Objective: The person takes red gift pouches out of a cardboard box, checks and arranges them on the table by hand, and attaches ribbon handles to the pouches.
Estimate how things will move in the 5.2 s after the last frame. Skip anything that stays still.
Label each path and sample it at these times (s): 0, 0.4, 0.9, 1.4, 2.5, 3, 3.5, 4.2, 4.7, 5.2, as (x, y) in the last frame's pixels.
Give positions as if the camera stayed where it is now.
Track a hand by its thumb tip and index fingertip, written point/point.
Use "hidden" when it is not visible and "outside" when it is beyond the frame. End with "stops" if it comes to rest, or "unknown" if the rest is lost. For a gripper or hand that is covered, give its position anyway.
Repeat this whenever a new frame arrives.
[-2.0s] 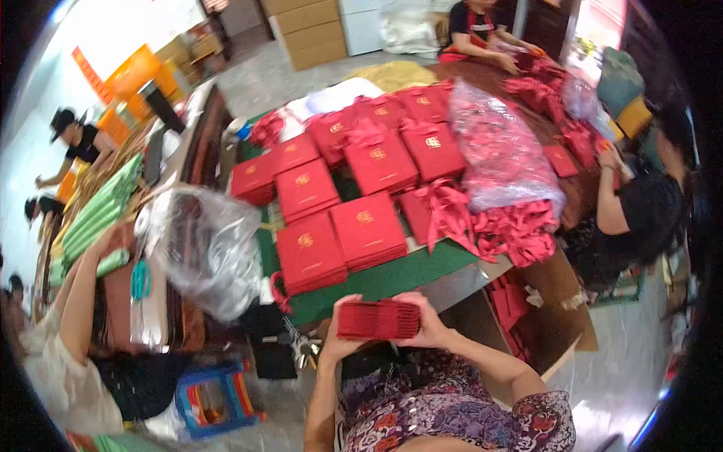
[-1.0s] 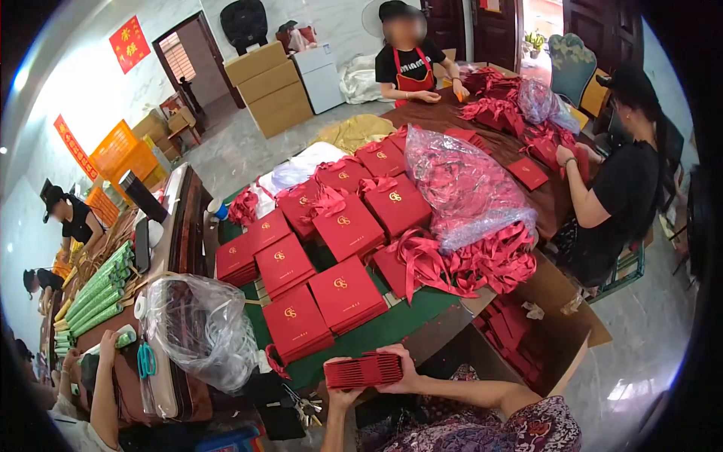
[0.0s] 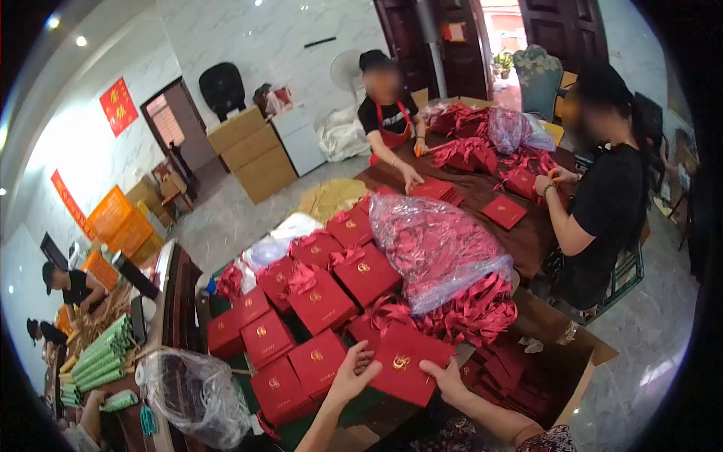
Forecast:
stack of red gift pouches: (409, 364) (445, 345) (441, 344) (419, 350) (371, 337) (378, 338) (370, 335) (365, 332) stops
red gift pouch with ribbon handles: (366, 330) (366, 330) (376, 332) (375, 325) (304, 324) (336, 394) (379, 412) (365, 417) stops
left hand: (377, 364)/(366, 344) (392, 366)/(372, 365) (392, 344)/(375, 343) (382, 339)/(383, 335) (294, 356)/(301, 350) (323, 417)/(319, 400) (368, 436)/(368, 428) (356, 439)/(357, 434) (345, 439)/(332, 438) (297, 350)/(294, 342)
right hand: (422, 364)/(429, 348) (463, 344)/(461, 334) (461, 342)/(458, 333) (442, 347)/(437, 339) (379, 337)/(390, 329) (386, 339)/(396, 333) (387, 337)/(386, 345) (390, 339)/(388, 347) (391, 397)/(395, 383) (388, 341)/(390, 334)

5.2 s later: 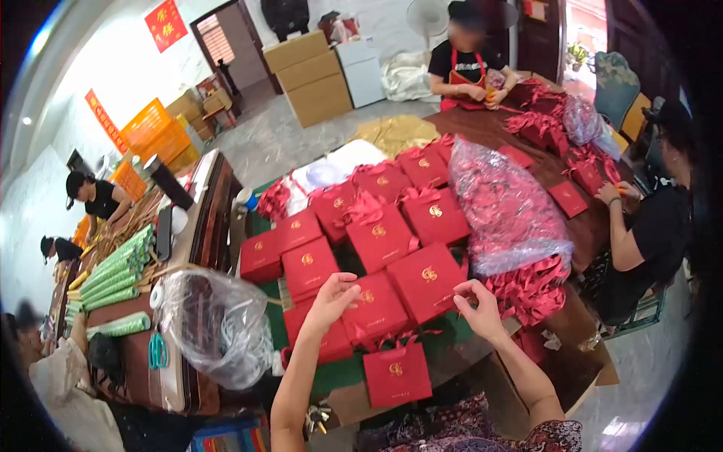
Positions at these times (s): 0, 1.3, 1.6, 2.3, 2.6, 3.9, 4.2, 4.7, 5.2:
clear plastic bag of red ribbons: (507, 210) (523, 206) stops
red satin ribbon: (477, 318) (477, 318) (477, 318) (477, 318) (464, 304) (561, 220) hidden hidden hidden
red satin ribbon: hidden (453, 268) (453, 268) (453, 268) (453, 268) (453, 268) (453, 268) (465, 237) (491, 241)
left hand: (356, 289)/(354, 280) (519, 256)/(492, 228) (520, 253)/(497, 229) (469, 315)/(487, 275) (453, 308)/(473, 279) (456, 297)/(460, 291) (459, 296)/(461, 291) (455, 298)/(461, 290) (454, 300)/(460, 290)
right hand: (457, 297)/(460, 290) (511, 207)/(511, 193) (512, 206)/(513, 191) (474, 317)/(478, 291) (468, 313)/(472, 296) (582, 224)/(583, 225) (507, 245)/(512, 228) (466, 256)/(466, 252) (530, 223)/(530, 221)

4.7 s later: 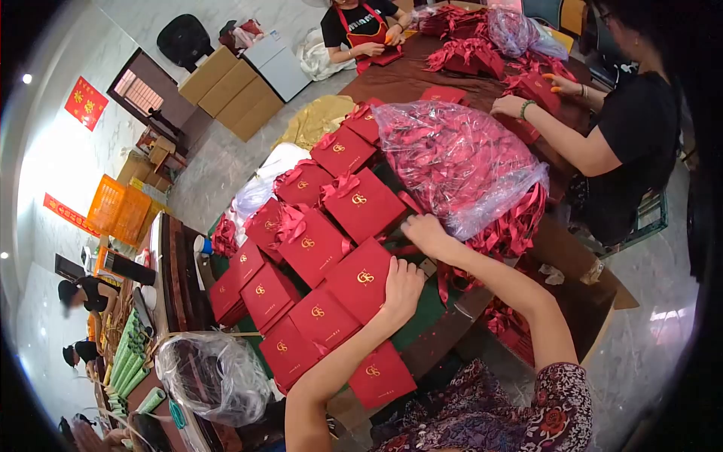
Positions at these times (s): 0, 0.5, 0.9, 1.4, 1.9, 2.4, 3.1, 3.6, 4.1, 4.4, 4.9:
red satin ribbon: (409, 208) (429, 211) (411, 205) hidden hidden hidden hidden hidden hidden hidden hidden
red satin ribbon: hidden hidden hidden hidden hidden (369, 235) (381, 203) (444, 221) (421, 250) (408, 237) (408, 246)
left hand: (410, 284)/(413, 274) (409, 287)/(412, 275) (409, 287)/(413, 273) (411, 287)/(413, 274) (411, 286)/(414, 273) (414, 282)/(413, 273) (418, 278)/(417, 269) (417, 279)/(416, 269) (417, 287)/(408, 262) (435, 317)/(420, 288) (275, 400)/(270, 397)
right hand: (411, 233)/(410, 228) (464, 179)/(463, 178) (429, 225)/(425, 220) (412, 244)/(411, 239) (443, 186)/(446, 183) (372, 232)/(361, 226) (403, 173)/(395, 170) (443, 201)/(425, 201) (430, 241)/(422, 239) (426, 230)/(416, 224) (385, 287)/(373, 283)

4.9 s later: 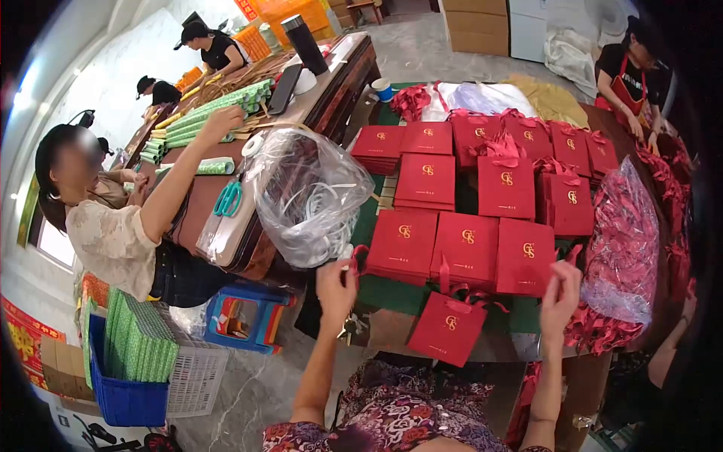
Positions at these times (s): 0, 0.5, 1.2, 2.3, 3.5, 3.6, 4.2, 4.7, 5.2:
crumpled white tissue: (346, 253) (346, 253) (346, 253) (345, 251) (406, 413) (422, 403) (457, 377) (478, 359) (335, 267)
small black purse: (314, 311) (314, 311) (328, 298) (320, 298) (324, 310) stops
left hand: (353, 271)/(351, 264) (334, 302)/(304, 284) (346, 311)/(313, 288) (335, 298)/(306, 288) (356, 393)/(332, 378) outside (482, 415)/(492, 395) (472, 367)/(457, 361) (337, 267)/(337, 259)
right hand: (555, 279)/(555, 268) (394, 337)/(388, 321) (354, 309)/(348, 298) (347, 274)/(343, 265) (434, 409)/(434, 403) outside (553, 444)/(541, 442) (487, 394)/(497, 371) (457, 324)/(453, 317)

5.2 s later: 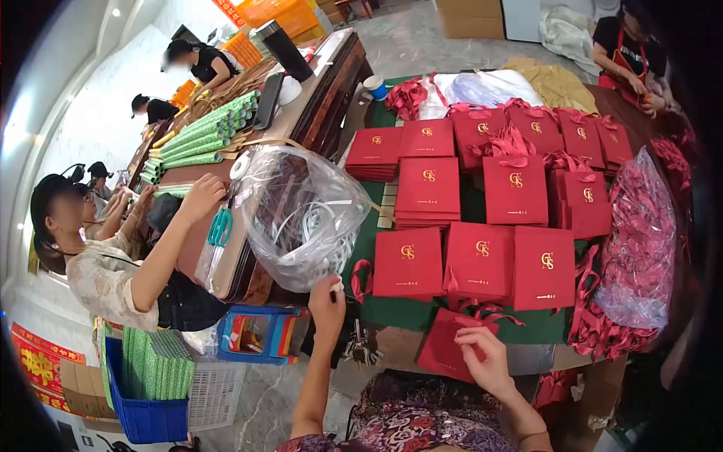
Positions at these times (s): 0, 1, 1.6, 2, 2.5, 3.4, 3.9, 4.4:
red gift pouch with ribbon handles: (451, 345) (451, 345) (451, 345) (451, 345) (451, 345) (441, 347) (406, 341) (403, 344)
red gift pouch with gold logo: hidden hidden hidden hidden hidden (545, 269) (545, 270) (557, 296)
crumpled white tissue: (336, 289) (357, 289) (347, 283) stops
red satin ribbon: hidden hidden hidden hidden (583, 321) (577, 312) (549, 360) (550, 377)
left hand: (338, 290)/(337, 282) (361, 293)/(360, 288) (479, 339)/(483, 331) (475, 339)/(478, 331) (498, 342)/(505, 336) (473, 372)/(484, 337) (442, 364)/(444, 329) (476, 354)/(475, 325)
right hand: (464, 348)/(460, 341) (469, 363)/(467, 355) (582, 303)/(591, 290) (596, 328)/(596, 329) (484, 386)/(486, 381) (559, 326)/(553, 334) (564, 301)/(574, 301) (576, 324)/(577, 327)

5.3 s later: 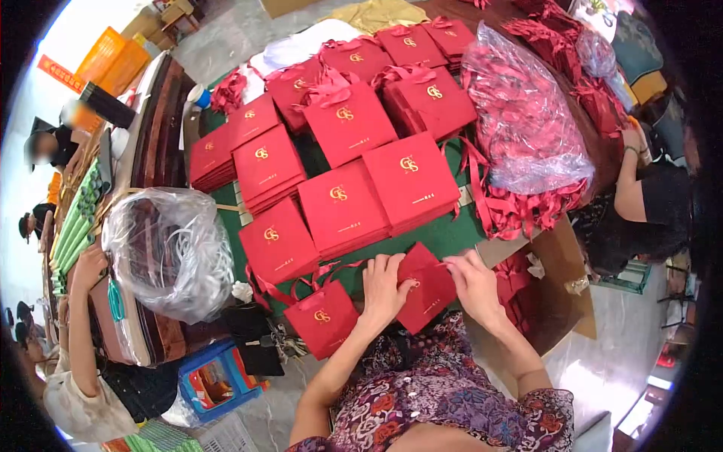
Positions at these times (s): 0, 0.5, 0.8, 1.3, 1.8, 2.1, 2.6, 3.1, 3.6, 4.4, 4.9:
red gift pouch with gold logo: (420, 287) (419, 287) (420, 285) (415, 290) (417, 288) (423, 292) (409, 301) (407, 294) (399, 299) (408, 300) (402, 294)
red satin ribbon: (443, 267) (419, 262) (421, 263) (416, 267) (417, 267) (443, 283) (434, 287) (431, 272) (448, 275) (418, 266) (423, 263)
left hand: (412, 280)/(402, 255) (408, 272)/(408, 257) (408, 269)/(411, 257) (403, 271)/(409, 259) (412, 270)/(412, 257) (425, 275)/(421, 267) (429, 293)/(435, 285) (419, 276)/(419, 269) (406, 267)/(402, 258) (421, 275)/(425, 268) (380, 291)/(372, 268)
right hand: (451, 268)/(451, 261) (428, 266)/(433, 263) (430, 266)/(436, 265) (424, 270)/(431, 266) (423, 273)/(427, 264) (435, 259)/(435, 252) (438, 280)/(434, 273) (433, 244)/(435, 241) (481, 288)/(485, 292) (432, 273)/(430, 265) (408, 287)/(408, 281)

